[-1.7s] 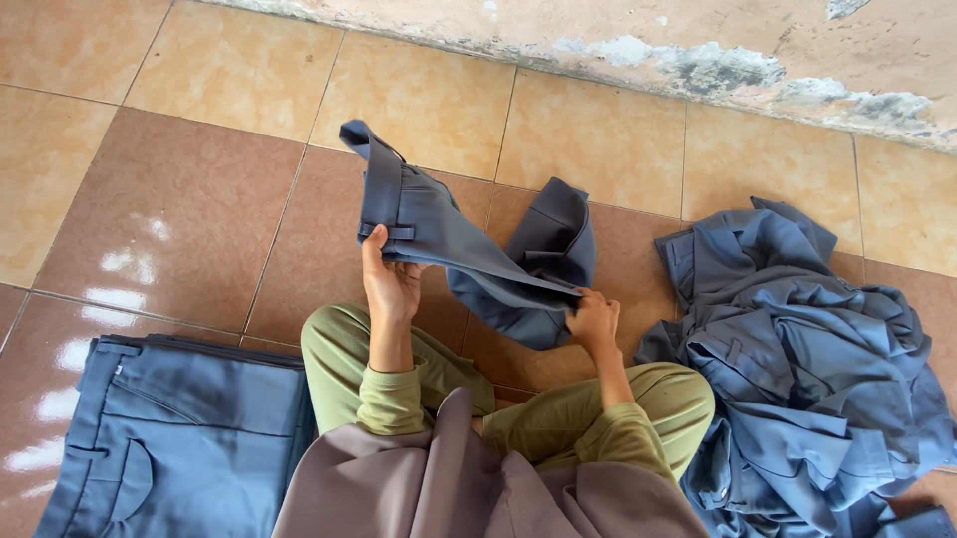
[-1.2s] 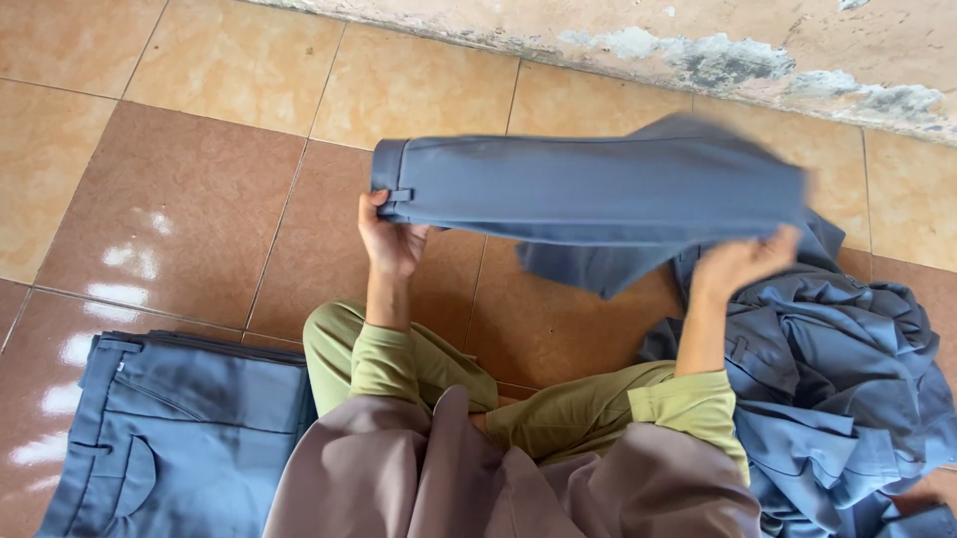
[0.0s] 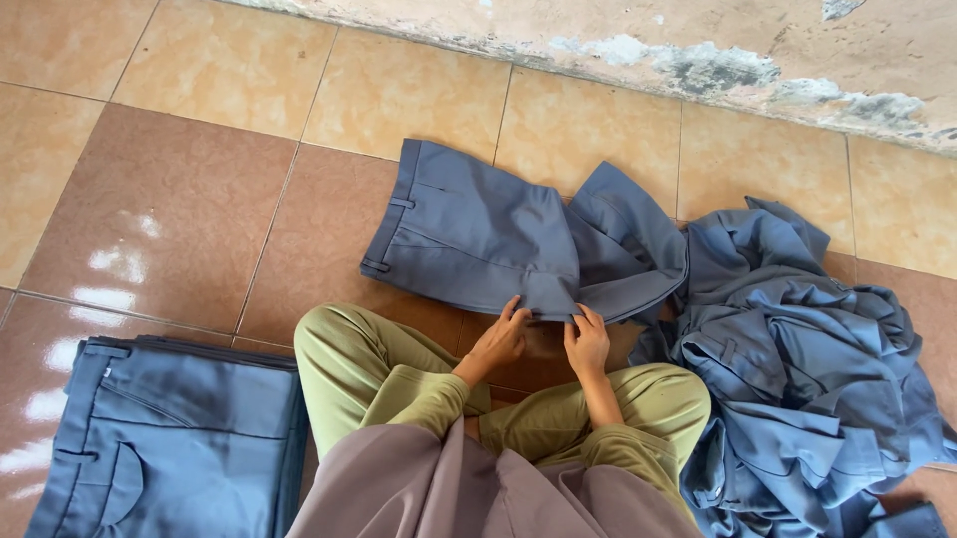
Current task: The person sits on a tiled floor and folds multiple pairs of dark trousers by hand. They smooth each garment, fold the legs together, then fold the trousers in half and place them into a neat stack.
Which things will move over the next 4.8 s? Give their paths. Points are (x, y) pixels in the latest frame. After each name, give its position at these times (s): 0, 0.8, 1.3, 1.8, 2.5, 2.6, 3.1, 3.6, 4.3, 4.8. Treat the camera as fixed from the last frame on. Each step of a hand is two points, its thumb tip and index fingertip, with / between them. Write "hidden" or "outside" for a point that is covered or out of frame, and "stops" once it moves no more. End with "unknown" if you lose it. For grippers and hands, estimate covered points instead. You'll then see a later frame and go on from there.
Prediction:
blue-gray trousers: (531, 251) (520, 241) (474, 243) (462, 255) (541, 181) (538, 163) (499, 252) (499, 253) (450, 240) (421, 240)
left hand: (524, 335)/(534, 314) (454, 252)/(451, 250) (426, 192)/(436, 181) (323, 180)/(321, 169) (383, 143)/(376, 145) (359, 159)/(358, 151) (397, 276)/(376, 272) (447, 304)/(441, 256) (347, 268)/(337, 245) (422, 302)/(425, 251)
right hand: (568, 320)/(572, 317) (553, 321)/(557, 319) (571, 319)/(582, 321) (645, 313)/(663, 298) (842, 221)/(855, 206) (871, 240)/(878, 219) (603, 330)/(605, 324) (608, 333)/(627, 306) (601, 335)/(602, 301) (598, 327)/(603, 298)

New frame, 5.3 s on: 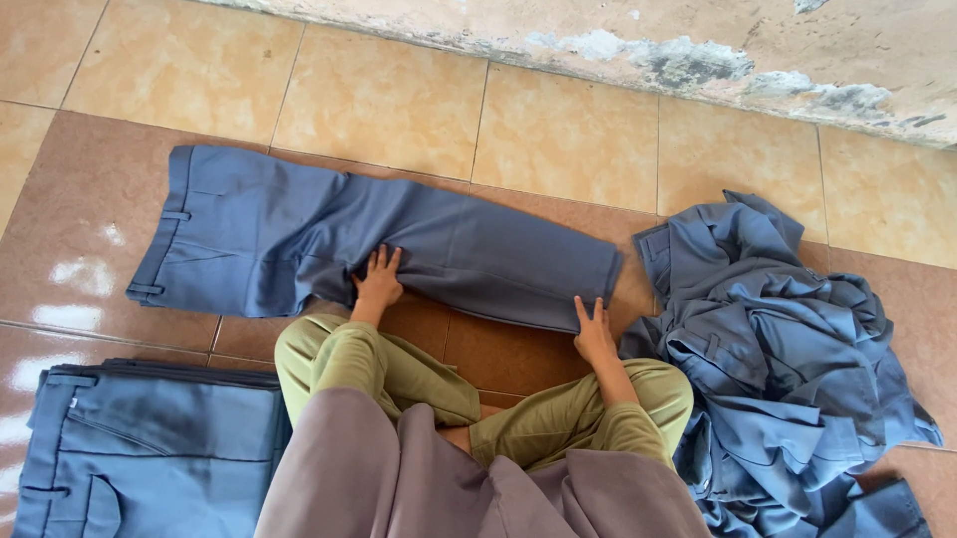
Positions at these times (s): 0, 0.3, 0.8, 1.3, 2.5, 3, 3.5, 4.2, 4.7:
blue-gray trousers: (381, 236) (369, 239) (368, 242) (369, 244) (409, 250) (376, 244) (364, 245) (343, 239) (330, 240)
left hand: (394, 285)/(399, 248) (371, 290)/(363, 251) (402, 306)/(398, 260) (406, 307)/(404, 264) (433, 305)/(422, 276) (431, 304)/(422, 277) (525, 301)/(512, 304) (396, 268)/(388, 260) (348, 272)/(329, 263)
right hand: (583, 336)/(579, 298) (566, 332)/(557, 297) (579, 301)/(576, 296) (572, 312)/(584, 306) (668, 282)/(673, 297) (547, 317)/(554, 292) (514, 323)/(516, 320) (521, 320)/(531, 303) (514, 322)/(522, 309)

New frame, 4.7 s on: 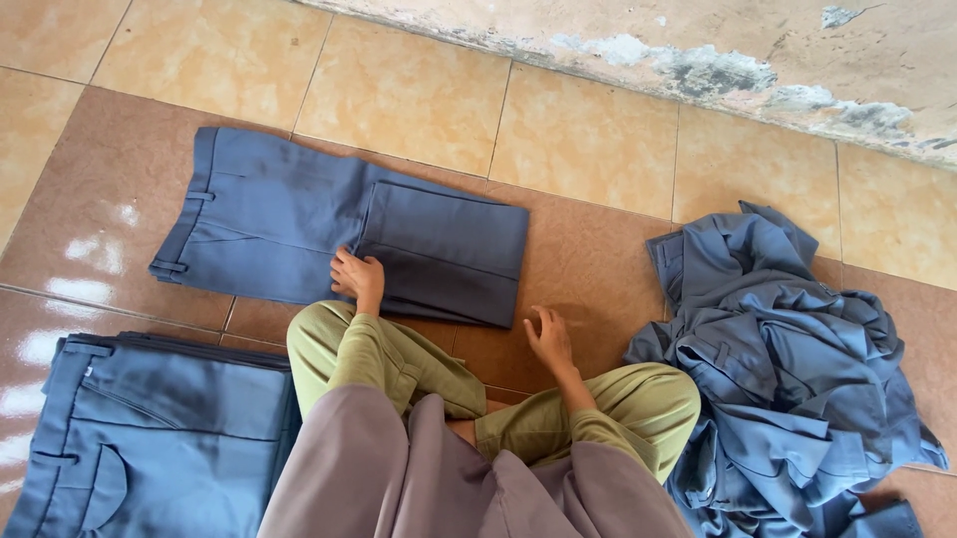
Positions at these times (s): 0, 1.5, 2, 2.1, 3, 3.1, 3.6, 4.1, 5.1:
blue-gray trousers: (347, 227) (439, 241) (532, 262) (523, 262) (493, 259) (491, 259) (485, 254) (467, 253) (487, 247)
left hand: (362, 260)/(345, 250) (422, 271)/(407, 245) (432, 280)/(408, 246) (431, 280)/(408, 246) (456, 273)/(455, 265) (487, 287)/(487, 282) (512, 284)/(506, 273) (399, 238)/(399, 238) (456, 320)/(472, 275)
right hand: (524, 319)/(532, 307) (611, 282)/(619, 285) (701, 306)/(704, 308) (673, 300)/(680, 302) (537, 315)/(540, 312) (534, 317)/(536, 316) (522, 319)/(535, 293) (543, 319)/(542, 292) (514, 337)/(518, 328)

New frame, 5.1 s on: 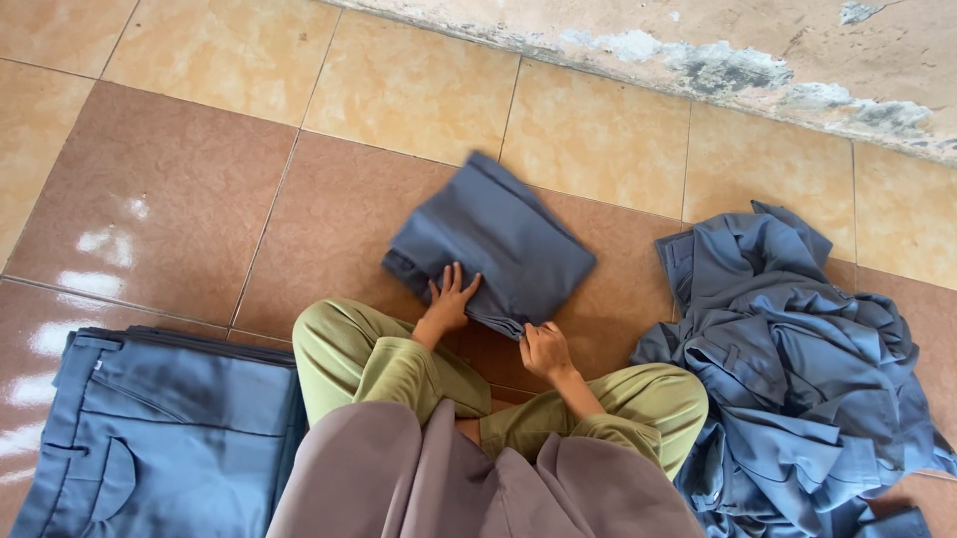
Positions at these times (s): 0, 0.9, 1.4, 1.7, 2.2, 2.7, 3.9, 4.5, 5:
blue-gray trousers: (493, 247) (510, 251) (522, 253) (526, 258) (526, 260) (524, 263) stops
left hand: (461, 319)/(478, 274) (478, 303)/(474, 282) (444, 284)/(438, 281) (457, 292)/(439, 290) (468, 291)/(453, 282) (466, 284)/(441, 274) (464, 308)/(442, 306) (456, 306)/(441, 305) (452, 295)/(440, 290)
right hand: (520, 338)/(524, 328) (563, 314)/(557, 309) (517, 347)/(527, 332) (559, 329)/(580, 321) (548, 324)/(561, 321) (559, 314)/(575, 314) (540, 337)/(565, 336) (550, 326)/(553, 334) (554, 325)/(556, 341)

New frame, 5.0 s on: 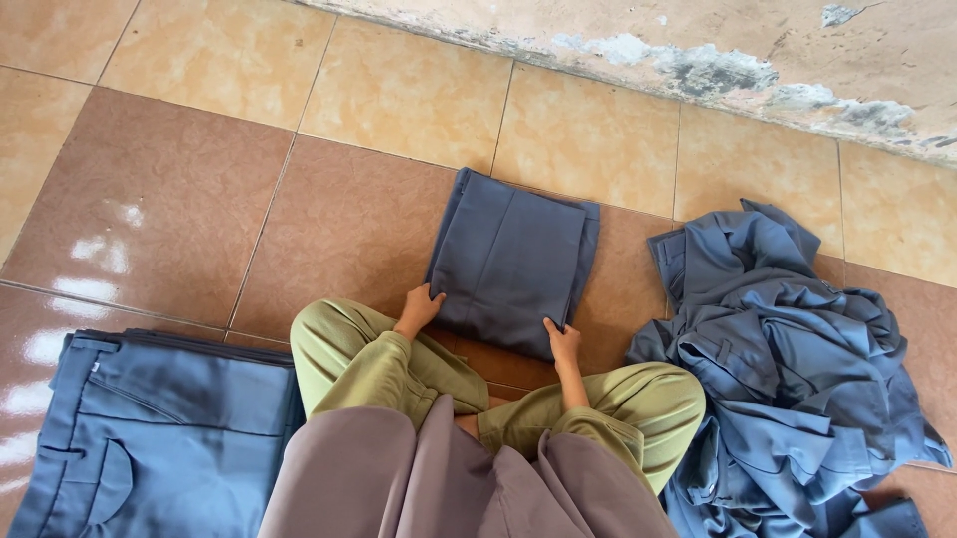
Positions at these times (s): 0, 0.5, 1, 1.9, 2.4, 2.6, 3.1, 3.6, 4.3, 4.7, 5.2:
blue-gray trousers: (511, 263) (514, 263) (513, 263) (562, 219) (532, 242) (532, 242) (526, 243) stops
left hand: (445, 292)/(433, 287) (450, 295)/(437, 290) (477, 320)/(471, 275) (572, 315)/(569, 305) (480, 282)/(479, 278) (466, 285)/(456, 280) (449, 286)/(442, 281) (450, 297)/(438, 288) (455, 289)/(450, 285) (456, 290)/(451, 285) (455, 295)/(440, 295)
right hand: (546, 320)/(548, 336) (560, 314)/(572, 319) (548, 321)/(566, 309) (489, 267)/(489, 236) (557, 291)/(562, 281) (601, 309)/(620, 302) (566, 320)/(592, 307) (571, 314)/(588, 303) (578, 302)/(582, 305) (571, 305)/(586, 307) (569, 303)/(587, 307)

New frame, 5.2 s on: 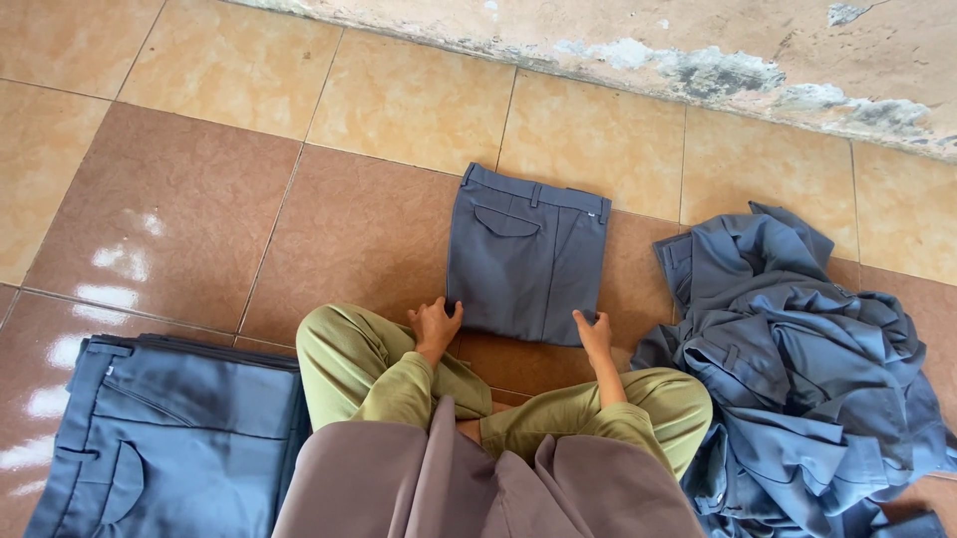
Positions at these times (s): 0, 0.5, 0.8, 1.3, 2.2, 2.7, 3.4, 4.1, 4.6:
blue-gray trousers: (528, 256) (526, 254) (528, 255) (526, 258) (524, 270) (524, 272) (523, 270) (529, 285) (542, 283)
left hand: (458, 303)/(443, 302) (462, 304)/(447, 297) (480, 296)/(461, 293) (469, 296)/(453, 296) (469, 296)/(454, 290) (464, 291)/(452, 290) (463, 284)/(439, 278) (483, 264)/(468, 271) (477, 240)/(481, 249)
right hand: (573, 310)/(592, 314) (568, 309)/(581, 317) (565, 311)/(581, 315) (563, 319)/(582, 320) (559, 320)/(575, 321) (579, 315)/(592, 318) (567, 301)/(583, 304) (566, 293)/(581, 303) (589, 317)/(599, 294)

